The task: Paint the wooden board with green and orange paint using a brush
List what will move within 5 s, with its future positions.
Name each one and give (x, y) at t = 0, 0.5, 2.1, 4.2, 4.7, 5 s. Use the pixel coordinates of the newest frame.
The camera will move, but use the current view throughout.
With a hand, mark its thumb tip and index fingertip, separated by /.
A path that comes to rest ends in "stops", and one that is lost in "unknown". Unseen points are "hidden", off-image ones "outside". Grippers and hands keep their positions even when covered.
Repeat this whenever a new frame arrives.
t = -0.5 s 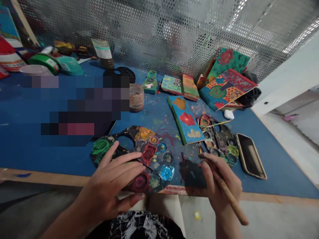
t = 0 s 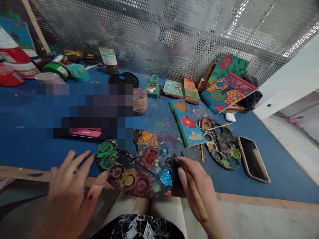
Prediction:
black paint palette with bright green, red and blue wells: (140, 165) (137, 149) (155, 139) hidden hidden hidden
wooden-handled paintbrush: (191, 186) (188, 182) (197, 174) (189, 204) (189, 190) (183, 190)
left hand: (106, 178)/(96, 153) (109, 135)/(110, 124) (131, 111)/(125, 93) unknown
right hand: (183, 169)/(177, 161) (178, 167)/(175, 154) (185, 170)/(183, 170) (176, 183)/(172, 175) (177, 178)/(171, 171) (174, 180)/(167, 173)

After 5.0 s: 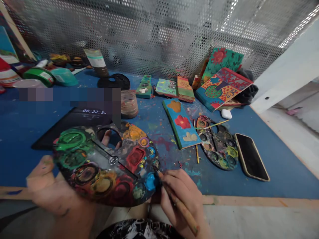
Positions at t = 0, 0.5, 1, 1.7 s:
wooden-handled paintbrush: (175, 199) (173, 201) (172, 191) (177, 182)
right hand: (166, 188)/(158, 181) (168, 190)/(161, 185) (170, 186)/(163, 185) (170, 179)/(164, 178)

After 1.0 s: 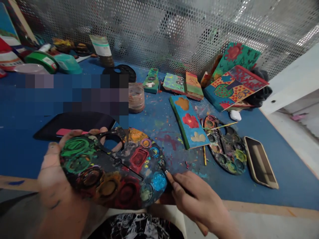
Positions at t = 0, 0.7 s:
black paint palette with bright green, red and blue wells: (116, 167) (118, 161)
wooden-handled paintbrush: (180, 193) (185, 183)
left hand: (51, 142)/(74, 135) (64, 141)/(78, 139)
right hand: (178, 186)/(170, 185) (177, 179)/(171, 178)

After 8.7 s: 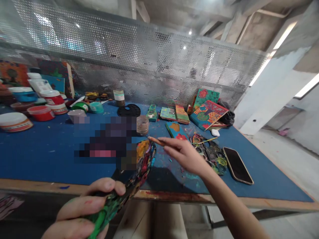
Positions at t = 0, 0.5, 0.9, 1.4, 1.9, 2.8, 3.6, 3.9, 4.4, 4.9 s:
black paint palette with bright green, red and blue wells: (132, 183) (156, 173) (160, 174) (162, 176) (162, 172) (163, 176) stops
wooden-handled paintbrush: (159, 143) (187, 151) (187, 160) (185, 160) (184, 159) (182, 157) (176, 154) stops
left hand: (73, 233)/(82, 229) (128, 142)/(133, 142) (150, 172)/(153, 160) (160, 197)/(160, 165) (170, 189)/(163, 167) (160, 194)/(163, 167) (165, 189)/(162, 167) (162, 191)/(163, 166) (164, 190)/(162, 166) (162, 193)/(162, 168)
right hand: (168, 142)/(160, 135) (189, 157)/(186, 150) (190, 163)/(185, 159) (190, 164)/(183, 161) (188, 162)/(181, 159) (184, 159)/(181, 162) (177, 155)/(177, 158) (178, 154)/(177, 158) (180, 154)/(179, 158) (178, 154)/(177, 156)

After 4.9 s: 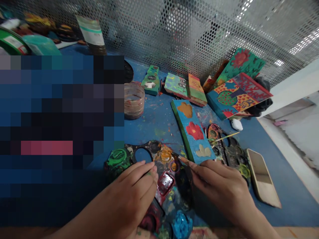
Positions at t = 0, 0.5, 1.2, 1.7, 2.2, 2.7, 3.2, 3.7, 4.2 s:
black paint palette with bright green, red and blue wells: (159, 187) (159, 187) (160, 188) (158, 192) (153, 195) (150, 193) (148, 190) (149, 190) (146, 186)
wooden-handled paintbrush: (185, 161) (178, 155) (178, 161) (183, 141) (188, 161) (165, 173) (147, 167) (144, 165) (144, 165)
left hand: (158, 235)/(161, 183) outside/(159, 187) (156, 236)/(162, 187) outside/(160, 184) outside/(69, 217) (130, 220)/(131, 185) (144, 222)/(134, 182) (145, 227)/(135, 183) (144, 224)/(135, 183)
right hand: (194, 169)/(188, 167) (184, 163)/(179, 160) (185, 168)/(179, 167) (187, 149)/(182, 147) (194, 164)/(188, 163) (169, 179)/(158, 172) (150, 171)/(141, 165) (148, 171)/(139, 165) (148, 173)/(139, 161)

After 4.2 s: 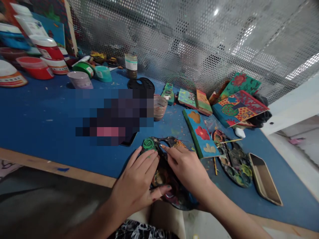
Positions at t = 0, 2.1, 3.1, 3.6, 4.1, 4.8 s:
black paint palette with bright green, red and blue wells: (164, 171) (164, 164) (164, 164) (166, 162) stops
wooden-handled paintbrush: (166, 149) hidden (217, 199) (213, 197) (208, 198) (207, 203)

